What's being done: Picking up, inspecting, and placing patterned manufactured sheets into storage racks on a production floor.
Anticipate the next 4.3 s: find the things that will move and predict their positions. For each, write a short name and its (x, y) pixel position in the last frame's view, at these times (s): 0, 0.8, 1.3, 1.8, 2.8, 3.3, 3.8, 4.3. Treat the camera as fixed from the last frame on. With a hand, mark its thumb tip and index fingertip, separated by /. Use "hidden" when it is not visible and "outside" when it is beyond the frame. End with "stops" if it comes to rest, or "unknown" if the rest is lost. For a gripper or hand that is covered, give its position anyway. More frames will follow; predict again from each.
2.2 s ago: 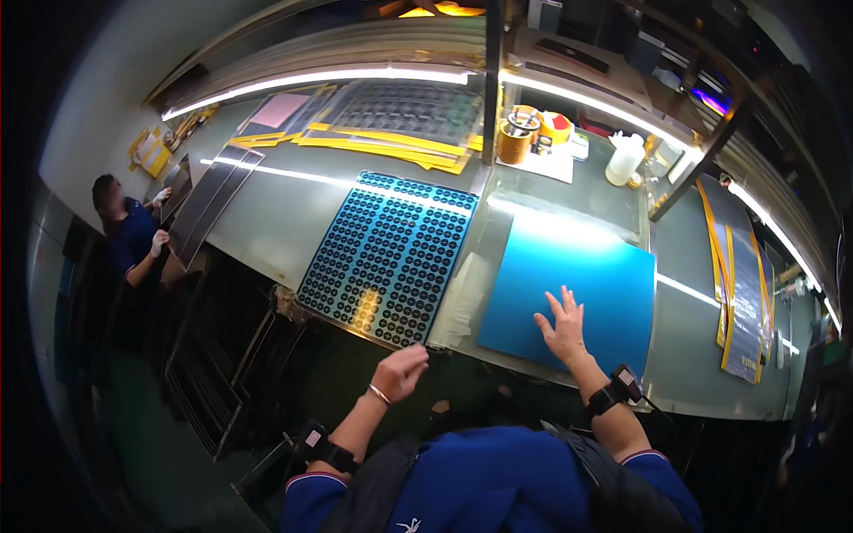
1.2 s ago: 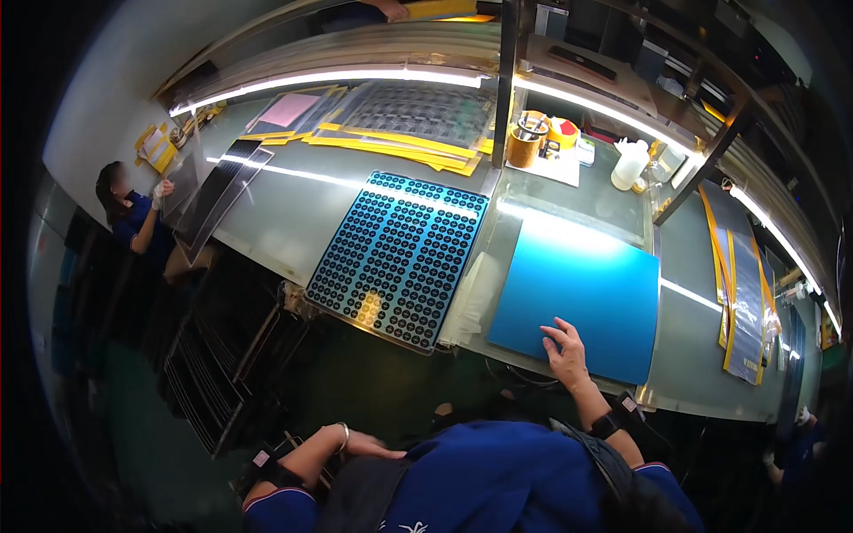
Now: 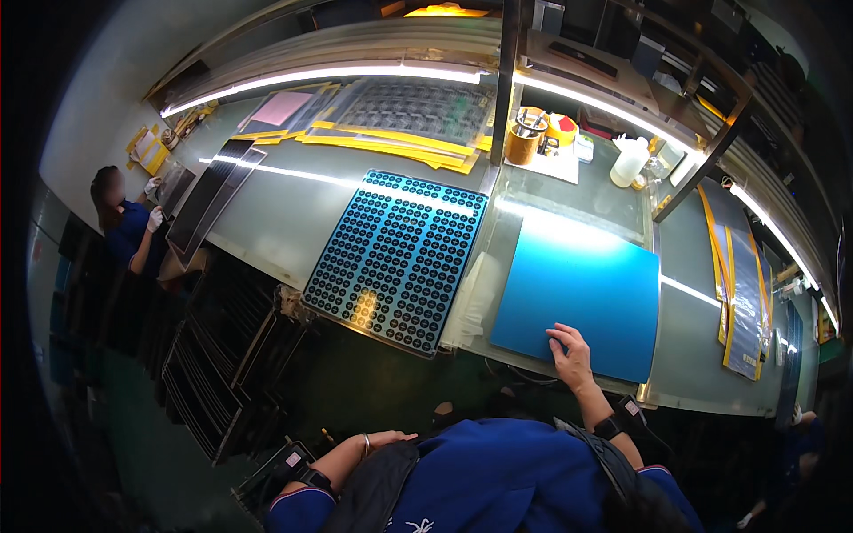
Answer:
clear film with black crossed circles: (397, 259) (397, 259) (397, 259) (397, 259) (397, 259) (397, 254) (392, 252) (519, 260)
left hand: (418, 431)/(413, 449) (390, 445)/(397, 441) (403, 437)/(420, 446) (418, 451)/(418, 438) (426, 366)/(414, 339) (426, 359)/(424, 344) (441, 348)/(447, 336) (378, 298)/(404, 295)
right hand: (554, 340)/(550, 331) (557, 338)/(553, 329) (562, 336)/(558, 328) (542, 325)/(537, 318) (458, 274)/(445, 263) (456, 295)/(441, 270) (440, 274)/(432, 278) (520, 348)/(509, 329)

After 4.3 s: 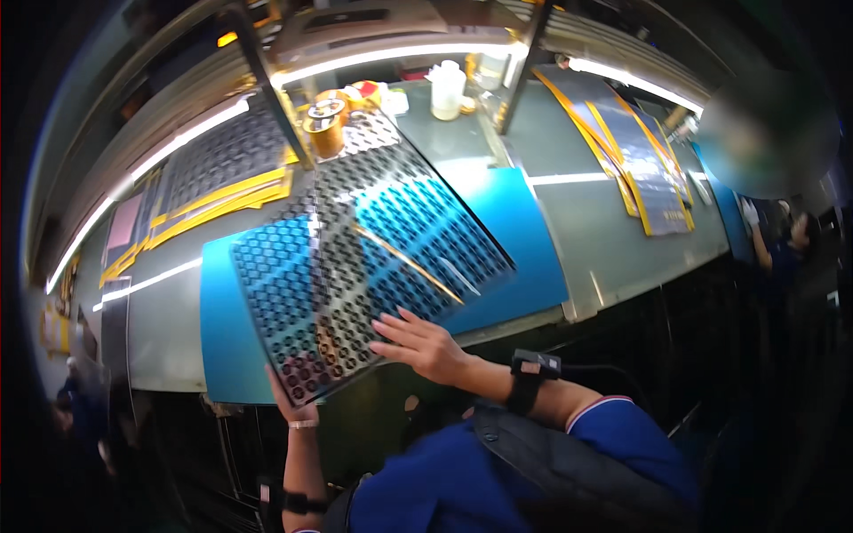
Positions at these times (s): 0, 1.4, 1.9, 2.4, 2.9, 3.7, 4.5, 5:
clear film with black crossed circles: (363, 256) (444, 252) (443, 251) (450, 262) (446, 257) (448, 257) (455, 260) (457, 258)
left hand: (268, 368)/(284, 354) (381, 350)/(378, 310) (384, 354)/(378, 309) (377, 363)/(372, 316) (377, 362)/(373, 318) (377, 364)/(372, 322) (374, 222)/(355, 202) (366, 224)/(347, 203)
right hand: (400, 351)/(375, 342) (553, 265)/(553, 254) (552, 265)/(553, 256) (527, 217)/(532, 196) (509, 187)/(503, 172) (507, 191)/(501, 169) (500, 204)/(506, 180) (552, 308)/(551, 257)

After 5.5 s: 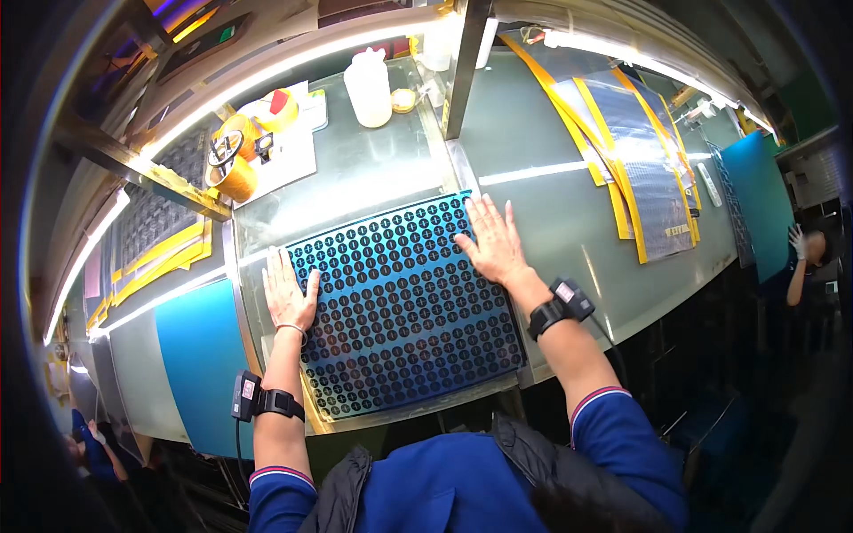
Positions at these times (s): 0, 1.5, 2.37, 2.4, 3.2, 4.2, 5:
clear film with black crossed circles: (403, 306) (441, 258) hidden hidden hidden hidden hidden
blue panel: (403, 306) (436, 276) hidden hidden hidden hidden hidden
blue panel: (203, 366) (211, 392) (442, 300) stops
clear film with black slotted circles: hidden hidden (274, 355) (277, 357) (274, 366) (358, 306) (358, 306)
blue panel: hidden hidden (259, 397) (263, 397) (253, 418) outside (657, 527)
left hand: (314, 274)/(280, 250) (298, 446)/(266, 426) (228, 454)/(224, 451) (232, 451)/(226, 452) (327, 485)/(318, 472) (388, 441)/(375, 416) (444, 438)/(437, 421)
right hand: (453, 243)/(467, 203) (574, 186)/(590, 173) (328, 411)/(318, 403) (329, 414)/(319, 405) (322, 442)/(325, 443) outside outside

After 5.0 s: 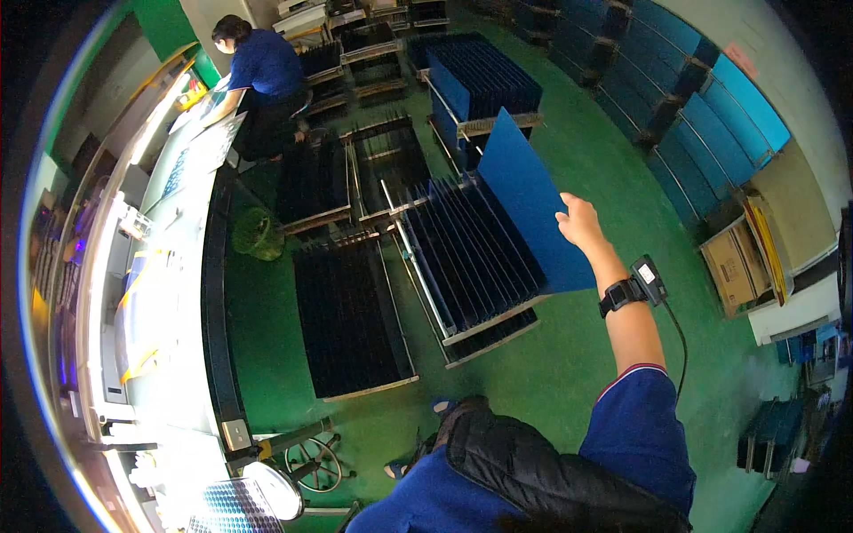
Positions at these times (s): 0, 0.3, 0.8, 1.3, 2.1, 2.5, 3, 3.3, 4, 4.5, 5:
clear film with black slotted circles: (233, 509) (233, 509) (249, 507) (268, 504) (226, 470) (226, 474) stops
left hand: (267, 514)/(259, 513) (261, 526)/(255, 524) outside outside outside outside outside outside outside outside outside
right hand: (559, 215)/(562, 193) (538, 202)/(540, 178) (337, 354)/(333, 344) (254, 460)/(261, 454) (213, 418)/(210, 413) (212, 419)/(208, 413) (213, 421)/(209, 414) (213, 421)/(209, 415) (185, 419)/(178, 414) (182, 419)/(180, 416) (186, 427)/(178, 417)

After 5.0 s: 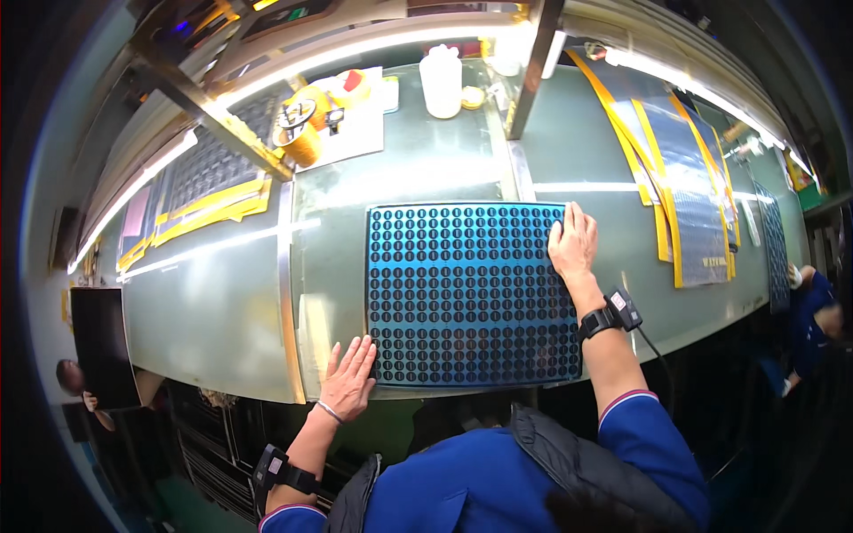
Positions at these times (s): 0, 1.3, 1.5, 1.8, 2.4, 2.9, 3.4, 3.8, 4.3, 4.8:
blue panel: (472, 293) (472, 293) (472, 293) (472, 293) (472, 293) (468, 310) outside outside hidden hidden
clear film with black slotted circles: (472, 293) (481, 295) (480, 294) (478, 291) (471, 295) (468, 315) outside outside hidden hidden
blue sheet with black grid pattern: hidden hidden hidden (658, 45) (658, 45) (658, 45) (658, 45) (658, 45) (663, 44) (615, 320)
left hand: (372, 383)/(371, 348) (391, 232)/(370, 213) (392, 232)/(371, 212) (398, 235)/(369, 208) (374, 347)/(348, 317) (354, 390)/(344, 365) (288, 349)/(282, 337) (297, 374)/(286, 365) (322, 358)/(316, 345) (446, 390)/(464, 373)
right hand: (555, 225)/(567, 205) (563, 381)/(582, 320) (564, 384)/(582, 320) (513, 351)/(505, 304) (558, 354)/(579, 312) (567, 376)/(551, 368) (786, 161)/(773, 155) outside (708, 104)/(697, 94) (596, 446)/(601, 429)

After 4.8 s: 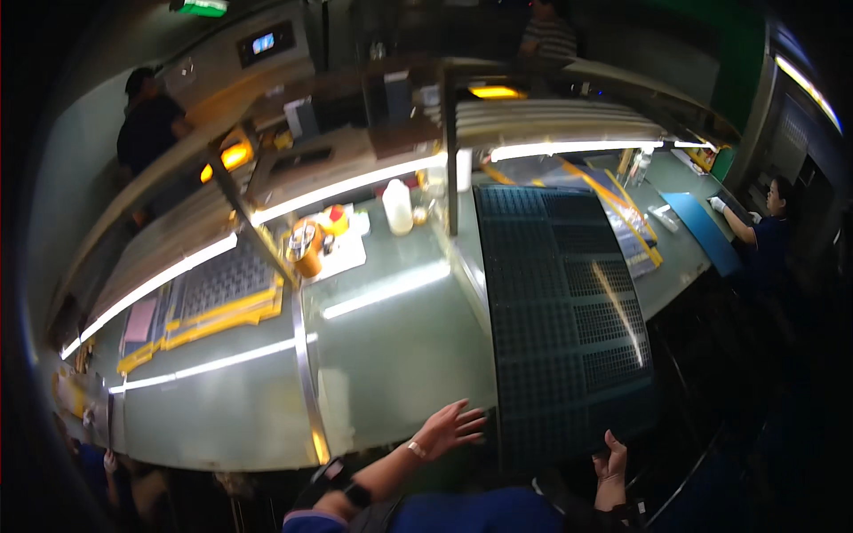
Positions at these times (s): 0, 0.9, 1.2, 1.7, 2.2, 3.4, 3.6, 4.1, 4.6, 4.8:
blue sheet with black grid pattern: (566, 320) (280, 427) (257, 415) (264, 386) (264, 386) (264, 386) (264, 386) (266, 425) (260, 432) (253, 441)
blue panel: hidden hidden hidden hidden hidden (686, 424) (715, 354) (455, 330) (427, 368) (422, 366)
left hand: (454, 407)/(466, 401) (235, 473)/(233, 464) (205, 455)/(200, 447) (375, 435)/(369, 413) (417, 390)/(402, 373) (445, 396)/(430, 377) (409, 416)/(398, 401) (279, 507)/(286, 503) (292, 505)/(285, 495) (291, 512)/(280, 501)
right hand: (607, 429)/(605, 418) (528, 488)/(534, 476) (528, 508)/(532, 494) (562, 485)/(563, 480) (599, 421)/(601, 422) (741, 416)/(738, 415) (763, 396)/(763, 389) (523, 397)/(525, 379) (460, 402)/(455, 400) (464, 405)/(459, 404)

